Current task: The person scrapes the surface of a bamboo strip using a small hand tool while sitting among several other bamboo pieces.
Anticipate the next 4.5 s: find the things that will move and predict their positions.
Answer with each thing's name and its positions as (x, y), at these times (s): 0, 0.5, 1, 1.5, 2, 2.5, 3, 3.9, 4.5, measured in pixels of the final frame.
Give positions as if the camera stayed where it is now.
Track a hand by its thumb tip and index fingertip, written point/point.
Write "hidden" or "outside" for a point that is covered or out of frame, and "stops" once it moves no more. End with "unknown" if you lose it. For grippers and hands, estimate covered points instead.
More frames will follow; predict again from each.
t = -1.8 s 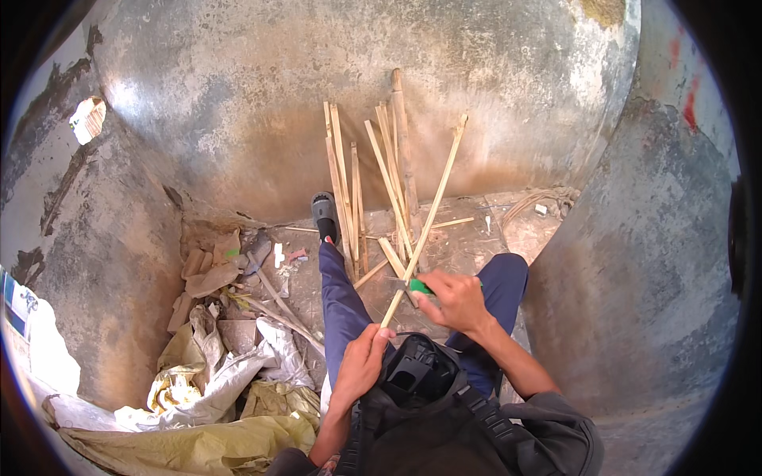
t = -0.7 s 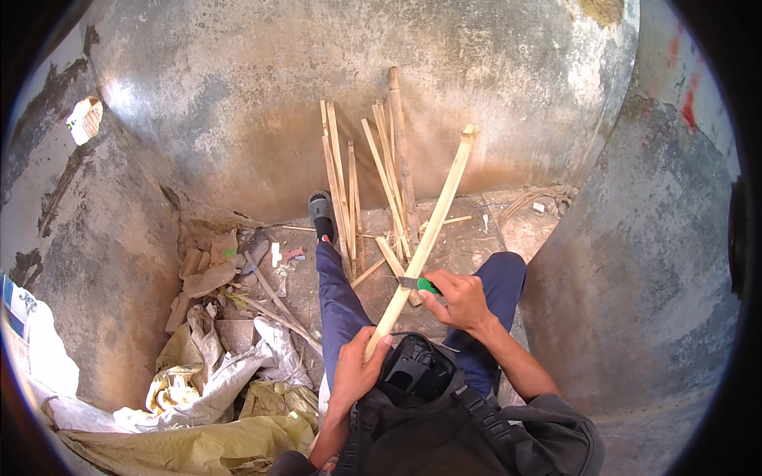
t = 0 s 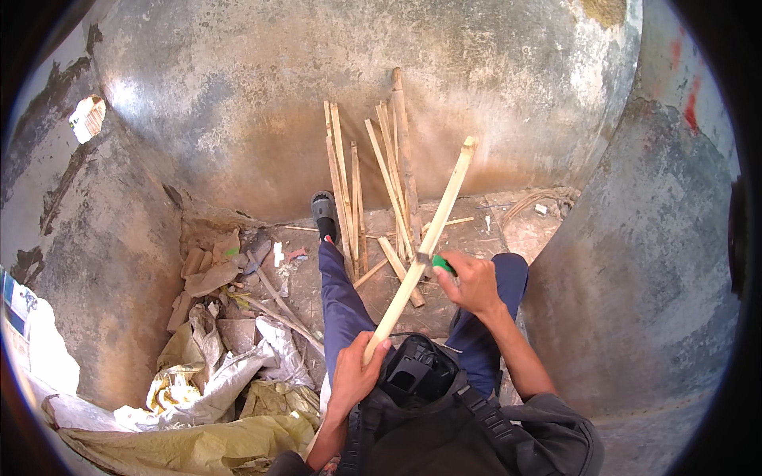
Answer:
long bamboo strip: (414, 274) (403, 281) (382, 294) (404, 297) (399, 291) (389, 290) (390, 301) (427, 250) (415, 198)
green utility knife: (443, 264) (488, 229) (470, 226) (475, 221) (474, 223) (475, 217) (429, 275) (489, 218) (422, 295)
left hand: (387, 340)/(381, 341) (375, 347)/(371, 350) (366, 339)/(362, 340) (377, 346)/(385, 352) (375, 344)/(381, 347) (374, 328)/(366, 322) (380, 318)/(376, 308) (343, 342)/(326, 348) (363, 325)/(368, 343)
right hand: (437, 268)/(442, 258) (480, 230)/(482, 229) (456, 226)/(460, 217) (460, 205)/(452, 201) (464, 225)/(464, 211) (472, 224)/(470, 210) (431, 281)/(420, 269) (476, 220)/(481, 199) (418, 302)/(418, 287)

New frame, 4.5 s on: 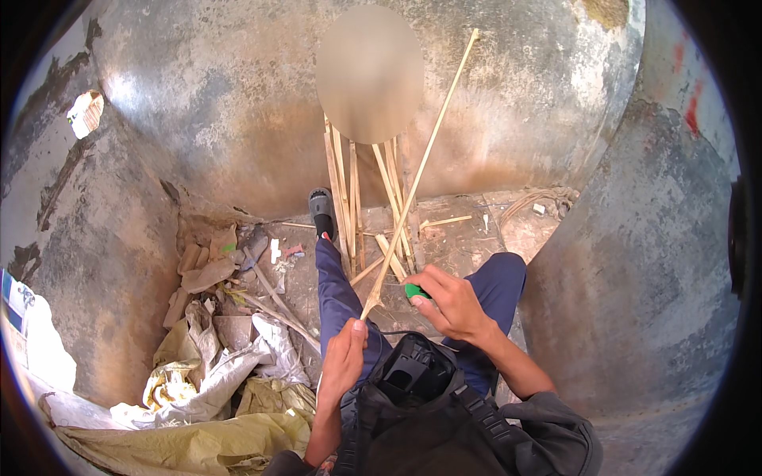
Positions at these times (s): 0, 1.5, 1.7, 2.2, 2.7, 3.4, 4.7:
long bamboo strip: (412, 194) (420, 196) (426, 208) (440, 201) (431, 206) (440, 214) (373, 197)
green utility knife: (417, 292) (405, 297) (467, 234) (416, 299) (413, 294) (458, 266) (459, 260)
left hand: (357, 321)/(362, 339) (368, 321)/(364, 331) (367, 339)/(361, 350) (382, 326)/(380, 339) (377, 326)/(372, 335) (385, 333)/(376, 338) (353, 318)/(354, 332)
right hand: (413, 299)/(413, 284) (402, 302)/(406, 287) (463, 235)/(466, 227) (410, 307)/(414, 294) (408, 304)/(412, 290) (428, 271)/(430, 265) (435, 267)/(440, 253)

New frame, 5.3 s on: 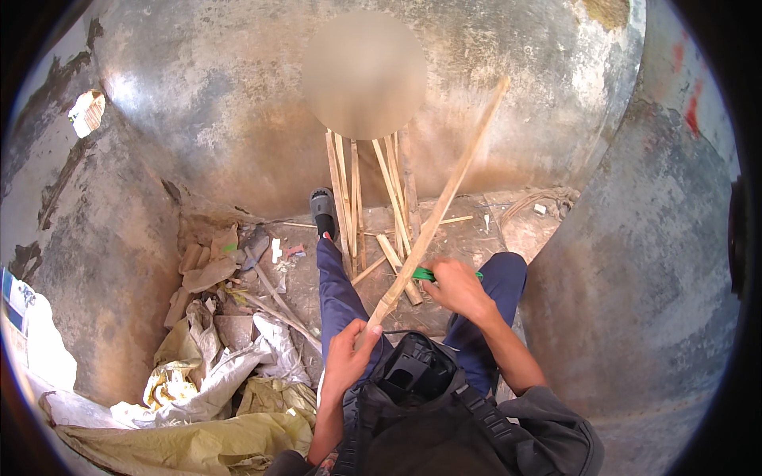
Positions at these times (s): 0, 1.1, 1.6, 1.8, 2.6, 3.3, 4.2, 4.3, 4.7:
long bamboo strip: (437, 215) (433, 193) (431, 196) (431, 197) (437, 198) (438, 197) (434, 198) stops
green utility knife: (430, 275) (411, 300) (409, 302) (409, 302) (413, 307) (414, 304) (413, 302) (413, 302) (480, 245)
left hand: (376, 328)/(369, 340) (369, 329)/(377, 352) (369, 329)/(374, 353) (369, 331)/(373, 355) (374, 330)/(378, 354) (375, 330)/(379, 353) (374, 332)/(378, 358) (374, 331)/(378, 358) (373, 344)/(379, 371)
right hand: (426, 283)/(431, 277) (402, 311)/(408, 292) (400, 311)/(407, 297) (400, 312)/(407, 297) (406, 315)/(412, 301) (406, 313)/(412, 298) (405, 312)/(413, 295) (406, 312)/(413, 295) (471, 247)/(475, 239)

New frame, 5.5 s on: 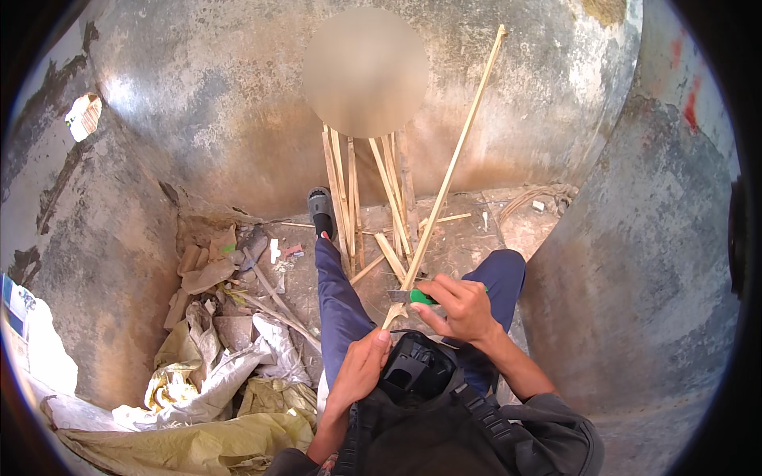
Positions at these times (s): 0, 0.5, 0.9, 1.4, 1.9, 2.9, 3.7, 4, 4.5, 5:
long bamboo strip: (441, 199) (445, 218) (458, 217) (457, 215) (442, 266) (439, 240) (438, 248) (438, 251) (443, 248) (416, 236)
green utility knife: (421, 297) (453, 257) (449, 268) (446, 264) (517, 207) (482, 230) (474, 238) (475, 241) (473, 247) (432, 283)
left hand: (382, 330)/(386, 352) (381, 340)/(382, 365) (373, 337)/(372, 361) (366, 341)/(360, 368) (339, 360)/(330, 384) (336, 299)/(330, 277) (281, 247)/(283, 239) (318, 271)/(313, 256) (387, 307)/(402, 309) (375, 307)/(394, 312)
right hand: (414, 307)/(420, 290) (443, 265)/(450, 251) (440, 274)/(446, 261) (437, 271)/(444, 258) (510, 206)/(509, 207) (462, 215)/(458, 217) (450, 228)/(447, 231) (451, 231)/(447, 232) (450, 235)/(442, 234) (428, 287)/(430, 274)

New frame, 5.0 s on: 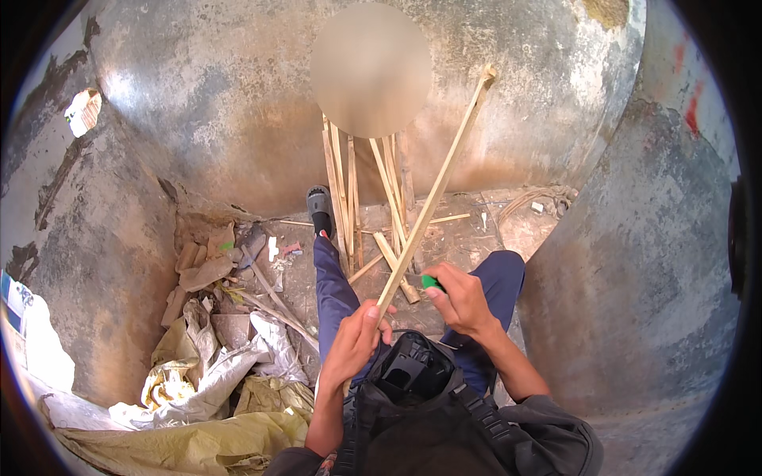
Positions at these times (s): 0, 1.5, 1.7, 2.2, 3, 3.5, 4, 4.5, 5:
long bamboo strip: (416, 236) (424, 247) (425, 249) (415, 271) (405, 270) (406, 268) (403, 274) (403, 278) (403, 284)
green utility knife: (431, 283) (431, 271) (441, 260) (471, 217) (419, 280) (418, 279) (423, 271) (433, 257) (447, 237)
left hand: (374, 306)/(392, 312) (378, 321)/(390, 327) (379, 326)/(387, 332) (370, 336)/(381, 343) (378, 315)/(384, 323) (380, 313)/(386, 320) (377, 317)/(383, 324) (376, 325)/(380, 330) (374, 331)/(380, 338)
right hand: (427, 287)/(429, 274) (425, 279)/(433, 265) (435, 268)/(442, 255) (463, 220)/(467, 212) (413, 286)/(420, 276) (411, 286)/(419, 277) (416, 278)/(423, 267) (427, 263)/(432, 254) (442, 241)/(446, 233)

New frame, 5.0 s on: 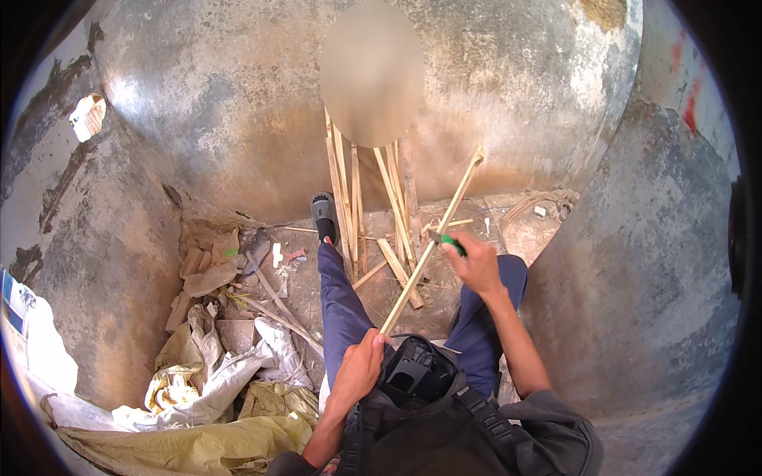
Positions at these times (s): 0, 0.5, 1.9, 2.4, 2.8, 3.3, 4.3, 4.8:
long bamboo strip: (407, 289) (399, 295) (387, 304) (386, 305) (385, 306) (372, 299) (426, 260) (427, 253)
green utility knife: (451, 243) (460, 215) (468, 207) (468, 207) (478, 207) (471, 225) (468, 241) (492, 219)
left hand: (379, 336)/(385, 342) (371, 338)/(377, 347) (364, 342)/(367, 349) (364, 342)/(366, 345) (368, 341)/(362, 338) (362, 336)/(355, 334) (389, 351)/(372, 316) (350, 367)/(332, 342)
right hand: (446, 246)/(449, 238) (454, 216)/(458, 213) (460, 207)/(464, 184) (461, 207)/(459, 195) (470, 201)/(468, 188) (462, 226)/(472, 211) (450, 223)/(444, 222) (480, 196)/(470, 193)

